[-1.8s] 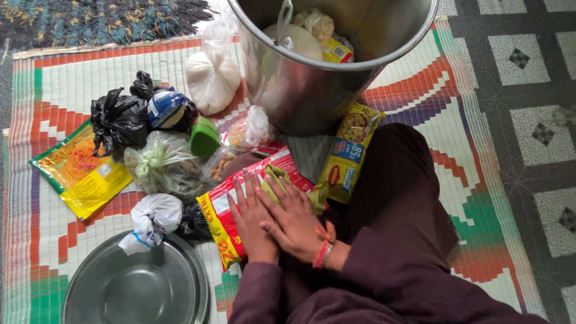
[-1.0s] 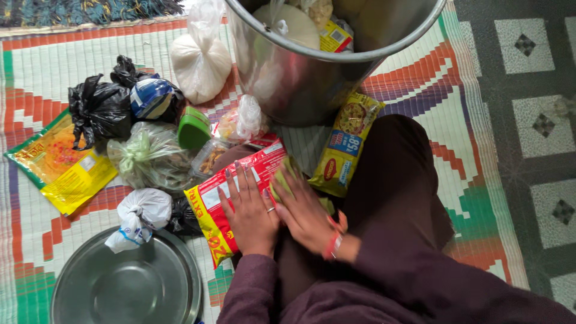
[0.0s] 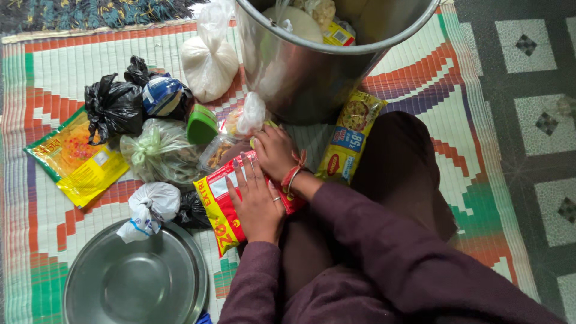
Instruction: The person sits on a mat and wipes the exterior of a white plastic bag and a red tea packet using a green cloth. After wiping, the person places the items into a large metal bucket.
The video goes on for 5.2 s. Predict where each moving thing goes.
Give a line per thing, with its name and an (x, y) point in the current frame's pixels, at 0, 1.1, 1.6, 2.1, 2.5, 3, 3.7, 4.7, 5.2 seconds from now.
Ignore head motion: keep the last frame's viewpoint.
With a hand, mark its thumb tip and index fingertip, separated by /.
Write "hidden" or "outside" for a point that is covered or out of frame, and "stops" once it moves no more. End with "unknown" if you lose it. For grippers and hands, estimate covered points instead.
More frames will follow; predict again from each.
red and green tea packet: (250, 196) (259, 186) (267, 173) stops
green cloth: (264, 137) (300, 156) (272, 176) (265, 159) (252, 152) (251, 192) (260, 178) (301, 160) (253, 141)
left hand: (270, 183)/(252, 158) (259, 183)/(231, 165) (251, 179)/(223, 159) (245, 183)/(226, 159) (246, 182)/(226, 159) (209, 197)/(214, 184) (235, 189)/(196, 181) (244, 189)/(227, 162) (243, 189)/(226, 164)
right hand: (256, 141)/(251, 128) (286, 166)/(298, 140) (273, 198)/(265, 175) (260, 183)/(256, 154) (245, 160)/(240, 134) (250, 226)/(233, 198) (270, 197)/(254, 178) (300, 159)/(302, 140) (258, 154)/(247, 135)

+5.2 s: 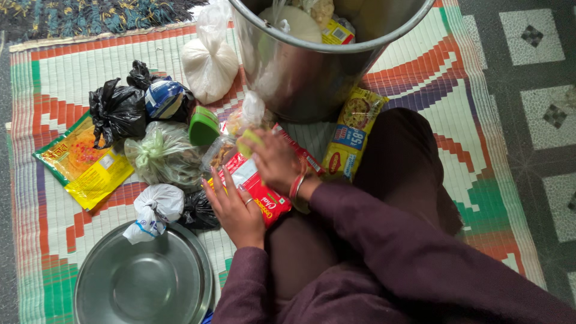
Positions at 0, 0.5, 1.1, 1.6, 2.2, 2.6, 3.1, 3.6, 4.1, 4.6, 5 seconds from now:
red and green tea packet: (265, 176) (262, 176) (263, 181) (269, 182) (280, 162) (273, 178) (267, 187) (273, 182) (267, 183) (268, 185) (270, 177)
green cloth: (251, 144) (278, 182) (306, 178) (336, 162) (330, 156) (264, 193) (288, 145) (273, 186) (282, 144) (275, 139) (275, 196)
left hand: (242, 192)/(225, 167) (241, 195)/(224, 169) (241, 192)/(225, 170) (201, 209)/(222, 201) (268, 203)/(253, 172) (214, 194)/(233, 188) (215, 194)/(233, 189) (216, 195)/(233, 190) (215, 196)/(233, 193) stops
right hand: (257, 156)/(245, 138) (280, 207)/(271, 179) (299, 158)/(296, 141) (331, 137)/(324, 134) (308, 114)/(313, 101) (256, 222)/(241, 208) (290, 150)/(280, 138) (268, 211)/(253, 187) (284, 160)/(281, 167) (273, 151)/(266, 138) (268, 228)/(255, 200)

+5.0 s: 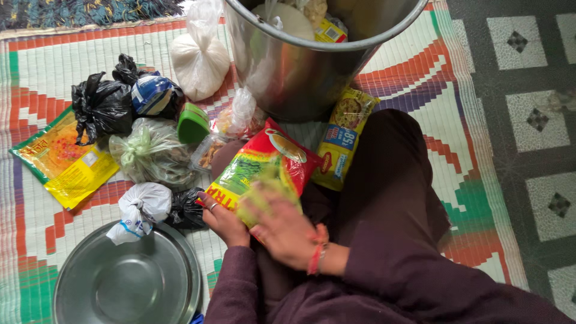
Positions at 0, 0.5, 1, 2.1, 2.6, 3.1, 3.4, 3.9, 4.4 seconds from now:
green cloth: (265, 196) (273, 144) (254, 189) (271, 138) (262, 199) (246, 207) (257, 149) (255, 196) (251, 200)
right hand: (259, 229)/(245, 200) (276, 151)/(269, 136) (239, 222)/(222, 196) (273, 148)/(266, 132) (264, 236)/(247, 214) (248, 249)/(231, 224) (256, 166)/(241, 150) (245, 240)/(233, 209) (250, 246)/(233, 220)

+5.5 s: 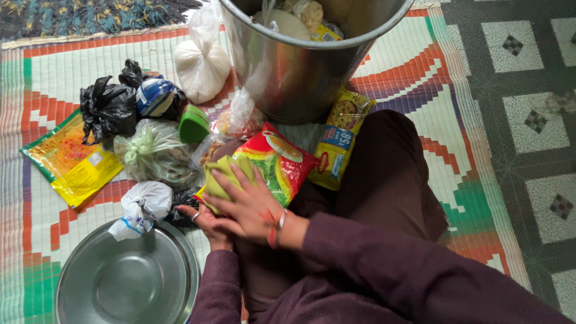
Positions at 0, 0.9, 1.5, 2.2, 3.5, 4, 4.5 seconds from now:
red and green tea packet: (258, 180) (257, 181) (265, 189) (311, 115) (326, 74) (335, 77) (345, 40)
green cloth: (227, 182) (236, 162) (327, 184) hidden (347, 116) stops
left hand: (179, 207)/(211, 179) (212, 190)/(221, 185) (214, 183)/(229, 177) (233, 47)/(253, 61) (316, 35)/(315, 39) (345, 51)/(345, 54) (331, 24)/(328, 20)
right hand: (216, 224)/(206, 196) (228, 196)/(214, 169) (306, 152)/(307, 151) (382, 89)/(359, 88) (360, 44)/(358, 40) (357, 46)/(353, 49) (344, 4)/(337, 2)

